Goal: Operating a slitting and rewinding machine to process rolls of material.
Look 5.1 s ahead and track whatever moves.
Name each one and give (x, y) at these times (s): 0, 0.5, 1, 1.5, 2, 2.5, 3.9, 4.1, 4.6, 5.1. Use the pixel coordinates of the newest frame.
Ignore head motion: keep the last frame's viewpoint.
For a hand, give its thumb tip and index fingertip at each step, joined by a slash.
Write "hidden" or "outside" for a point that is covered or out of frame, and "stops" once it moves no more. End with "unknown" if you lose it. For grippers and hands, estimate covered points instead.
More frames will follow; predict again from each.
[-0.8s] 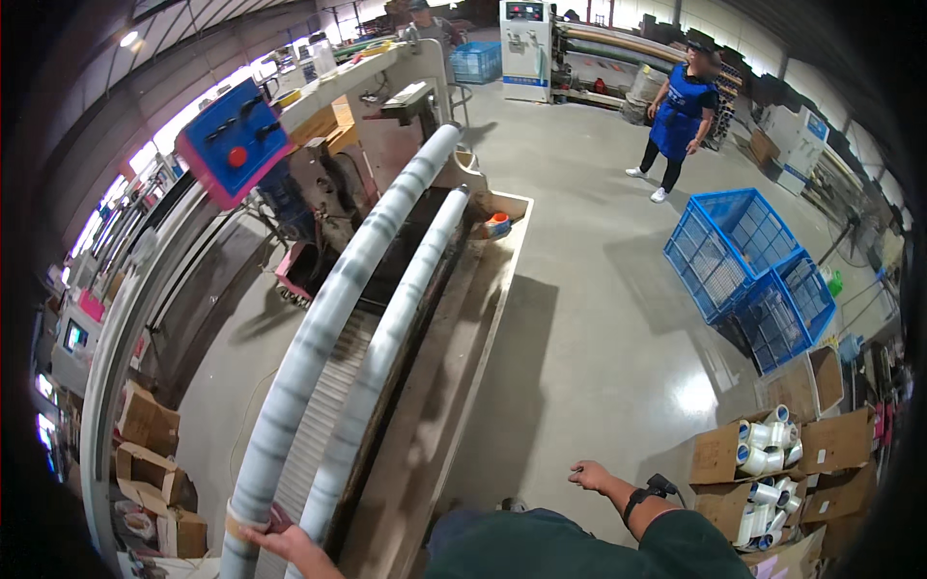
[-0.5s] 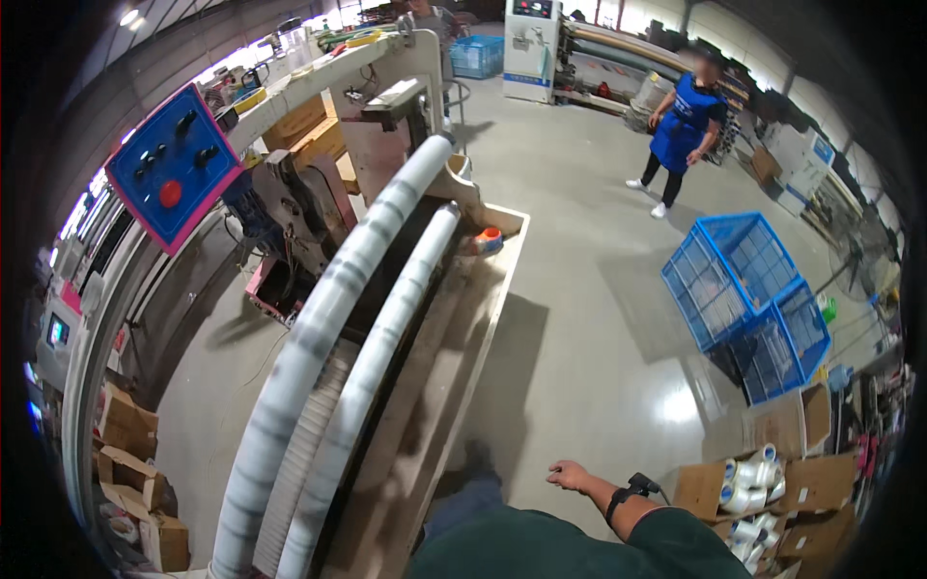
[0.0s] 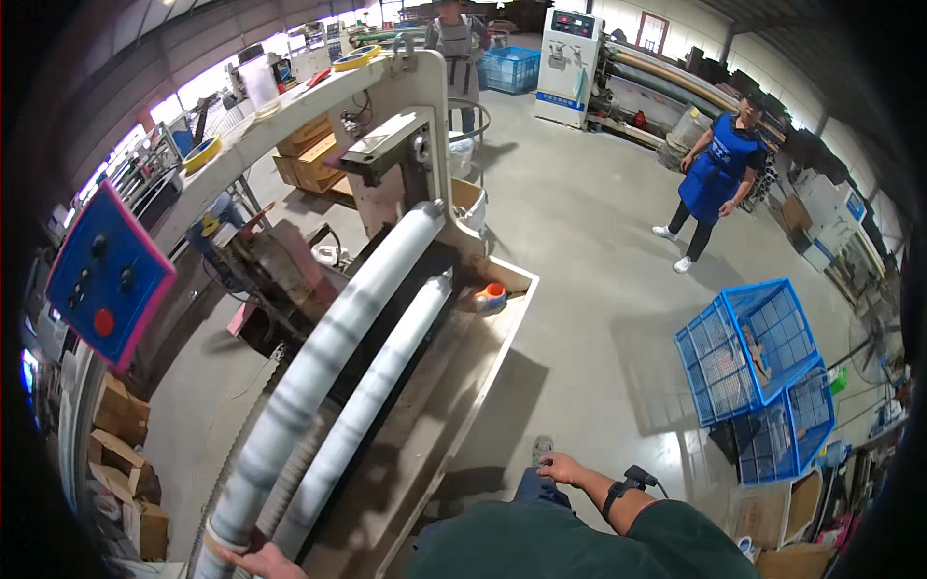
narrow tape roll offcut: (226, 544) (355, 308) (563, 170) hidden hidden hidden hidden hidden hidden hidden
left hand: (219, 544)/(222, 522) (349, 300)/(350, 295) (572, 182)/(546, 158) (498, 208)/(481, 194) (501, 345)/(484, 342) (231, 329)/(200, 315) (323, 397)/(288, 386) (330, 399)/(293, 372) (313, 403)/(286, 375) (409, 412)/(384, 427)
right hand: (541, 474)/(543, 462) (636, 404)/(635, 400) (648, 373)/(647, 374) (640, 326)/(639, 327) (621, 309)/(618, 311) (584, 343)/(583, 345) (600, 333)/(597, 331) (611, 321)/(608, 321) (615, 330)/(613, 330) (599, 292)/(596, 293)

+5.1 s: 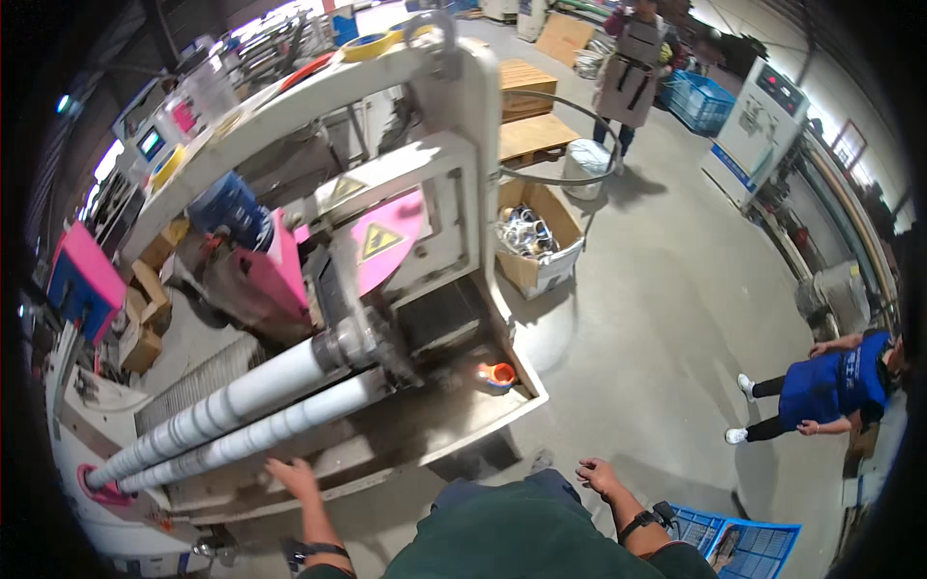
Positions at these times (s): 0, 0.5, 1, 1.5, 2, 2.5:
left hand: (300, 459)/(276, 454) (504, 426)/(490, 418) (564, 396)/(549, 395) (652, 245)/(642, 244) (651, 231)/(641, 231) (657, 164)/(650, 164)
right hand: (582, 473)/(585, 466) (660, 458)/(658, 455) (705, 353)/(702, 351) (736, 357)/(735, 362) (747, 266)/(746, 268) (734, 217)/(732, 219)

